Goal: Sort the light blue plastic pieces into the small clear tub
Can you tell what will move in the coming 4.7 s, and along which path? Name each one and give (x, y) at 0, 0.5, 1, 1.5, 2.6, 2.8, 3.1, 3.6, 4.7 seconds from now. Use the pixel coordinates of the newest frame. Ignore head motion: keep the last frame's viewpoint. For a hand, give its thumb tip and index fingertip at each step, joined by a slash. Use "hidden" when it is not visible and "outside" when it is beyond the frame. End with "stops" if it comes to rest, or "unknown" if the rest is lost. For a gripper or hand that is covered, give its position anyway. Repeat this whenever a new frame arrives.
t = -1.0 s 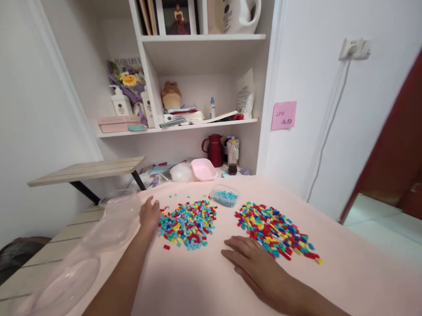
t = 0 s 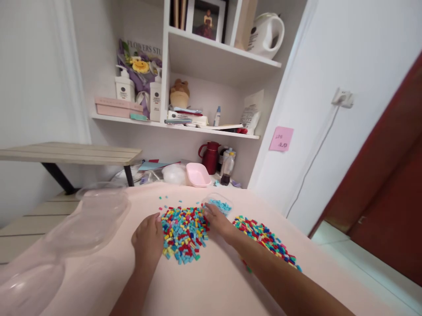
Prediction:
left hand: (156, 219)/(159, 215) (158, 222)/(161, 216) (157, 223)/(161, 216) (154, 217)/(157, 211) (163, 233)/(166, 225) (149, 233)/(153, 225) (144, 237)/(152, 227) (165, 230)/(166, 218) (152, 233)/(154, 223)
right hand: (203, 210)/(203, 203) (188, 204)/(183, 208) (158, 202)/(157, 197) (195, 207)/(187, 208) (201, 277)/(192, 283) (209, 221)/(200, 221) (218, 214)/(210, 212) (194, 231)/(190, 219) (178, 201)/(176, 206)

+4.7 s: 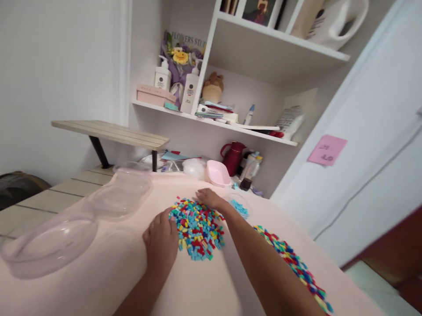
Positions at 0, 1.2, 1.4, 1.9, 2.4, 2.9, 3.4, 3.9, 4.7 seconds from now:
small clear plastic tub: (239, 207) (239, 207) (239, 207) (239, 207) (239, 207) (239, 207) (239, 207) (234, 210) (231, 214)
left hand: (171, 219)/(173, 210) (187, 220)/(190, 223) (173, 215)/(179, 216) (166, 214)/(173, 215) (167, 215)/(173, 217) stops
right hand: (197, 194)/(194, 199) (222, 233)/(211, 226) (241, 224)/(230, 215) (227, 235)/(220, 230) (225, 245)/(218, 234) (224, 246)/(221, 241) (256, 195)/(250, 190) (234, 207)/(238, 209) (254, 244)/(253, 248)

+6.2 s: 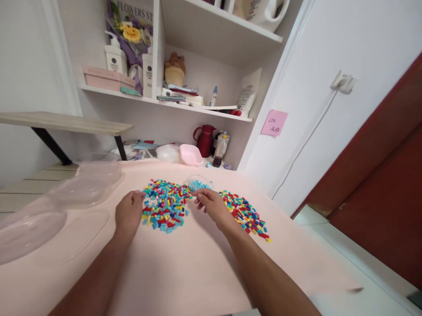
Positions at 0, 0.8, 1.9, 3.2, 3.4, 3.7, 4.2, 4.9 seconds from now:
left hand: (138, 194)/(145, 197) (134, 206)/(143, 199) (133, 209)/(141, 207) (135, 211)/(144, 210) stops
right hand: (201, 196)/(192, 196) (191, 214)/(189, 213) (206, 200)/(200, 193) (208, 185)/(201, 183) (194, 201)/(188, 203) (180, 225)/(169, 223) (200, 211)/(193, 208) (207, 188)/(205, 182)

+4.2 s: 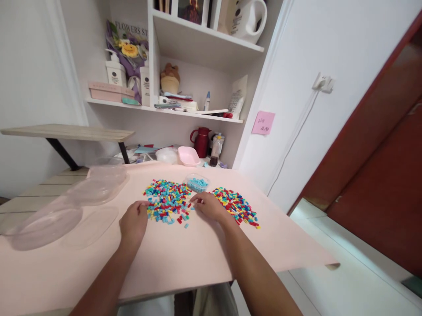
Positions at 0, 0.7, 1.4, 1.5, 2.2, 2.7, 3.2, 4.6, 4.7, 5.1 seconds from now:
right hand: (198, 205)/(192, 203) (203, 184)/(202, 179) (192, 206)/(188, 203) (191, 209)/(188, 203) (190, 207)/(188, 206) (211, 182)/(208, 177) (188, 213)/(186, 212) (193, 217)/(191, 211) (194, 215)/(192, 212) (206, 180)/(204, 175)

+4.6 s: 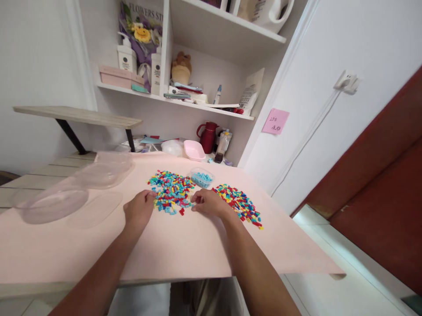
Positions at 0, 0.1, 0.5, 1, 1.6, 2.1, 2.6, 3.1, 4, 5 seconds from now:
right hand: (194, 210)/(193, 204) (195, 208)/(194, 204) (210, 173)/(208, 169) (196, 195)/(192, 196) (200, 195)/(193, 190) (192, 205)/(191, 200) (198, 190)/(196, 190) (213, 176)/(206, 175) (223, 192)/(217, 191) (189, 208)/(185, 206)

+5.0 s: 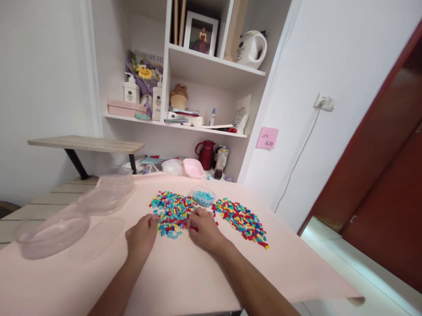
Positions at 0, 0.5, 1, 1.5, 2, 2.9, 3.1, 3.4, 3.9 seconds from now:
right hand: (193, 231)/(188, 229) (192, 228)/(193, 223) (200, 218)/(197, 220) (194, 225)/(191, 223) (193, 229)/(190, 226) (213, 189)/(212, 188) (214, 193)/(209, 193) (189, 225)/(184, 227) (202, 215)/(195, 215)

